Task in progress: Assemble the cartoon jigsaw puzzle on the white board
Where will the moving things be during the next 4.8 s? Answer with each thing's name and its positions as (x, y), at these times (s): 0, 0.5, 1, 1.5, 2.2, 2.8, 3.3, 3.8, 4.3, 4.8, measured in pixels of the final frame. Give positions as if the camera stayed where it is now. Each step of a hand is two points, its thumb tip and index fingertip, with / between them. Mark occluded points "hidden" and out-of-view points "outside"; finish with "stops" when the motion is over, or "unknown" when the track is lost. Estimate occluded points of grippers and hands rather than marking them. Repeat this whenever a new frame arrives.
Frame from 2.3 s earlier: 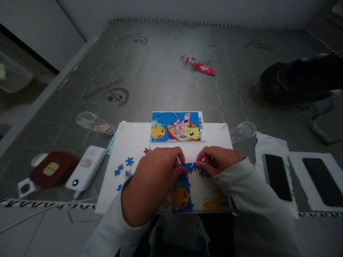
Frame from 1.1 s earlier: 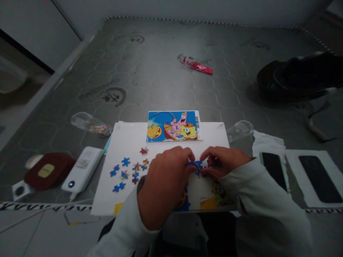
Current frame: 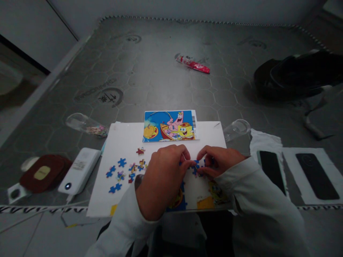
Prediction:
left hand: (191, 161)/(187, 162) (190, 161)/(187, 162) (185, 165)/(185, 161) (186, 165)/(185, 162) (189, 160)/(186, 163) (171, 177)/(166, 175) (170, 175)/(173, 173) (170, 172)/(175, 171) (131, 155)/(132, 160) (112, 154)/(115, 159)
right hand: (199, 170)/(198, 161) (198, 170)/(198, 160) (199, 169)/(197, 160) (199, 170)/(197, 160) (199, 170)/(196, 161) (216, 172)/(217, 165) (214, 171)/(218, 166) (210, 174)/(219, 168) (223, 150)/(231, 157) (219, 148)/(231, 158)

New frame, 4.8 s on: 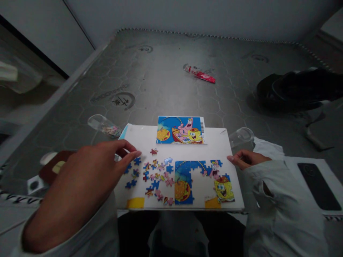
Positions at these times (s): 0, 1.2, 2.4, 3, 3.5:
right hand: (225, 153)/(235, 163) (227, 155)/(234, 163) (227, 155)/(236, 162) (226, 155)/(236, 162) (217, 168)/(225, 165)

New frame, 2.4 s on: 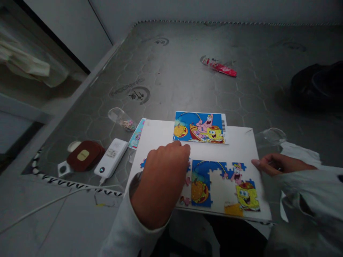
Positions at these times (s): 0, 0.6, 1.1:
left hand: (182, 157)/(183, 162) (180, 154)/(182, 155) (196, 172)/(194, 171)
right hand: (251, 158)/(261, 167) (250, 157)/(261, 167) (239, 172)/(248, 169)

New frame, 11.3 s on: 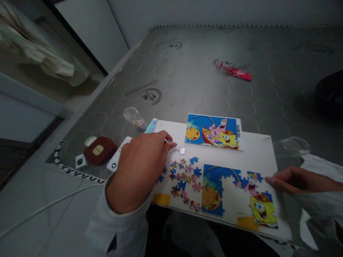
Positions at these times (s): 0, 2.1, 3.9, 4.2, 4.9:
small blue jigsaw piece: (166, 141) (173, 145) (168, 148) stops
left hand: (170, 144)/(169, 146) (176, 149)/(171, 146) (164, 149)/(165, 149) (165, 148)/(166, 150) (164, 147)/(166, 150)

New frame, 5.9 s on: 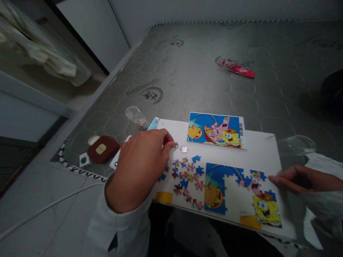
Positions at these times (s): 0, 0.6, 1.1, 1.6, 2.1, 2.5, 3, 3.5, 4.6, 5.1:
small blue jigsaw piece: (175, 145) (174, 146) (174, 149) (173, 148) (173, 146) (176, 149) (177, 150) (177, 150) (173, 149) (174, 152)
left hand: (170, 142)/(168, 147) (169, 144)/(170, 148) (168, 151)/(170, 152) (167, 148)/(175, 146) (169, 149)/(172, 146) (170, 148)/(175, 148) (171, 144)/(175, 147) (171, 144)/(176, 147) (168, 146)/(172, 148) (166, 148)/(172, 151)

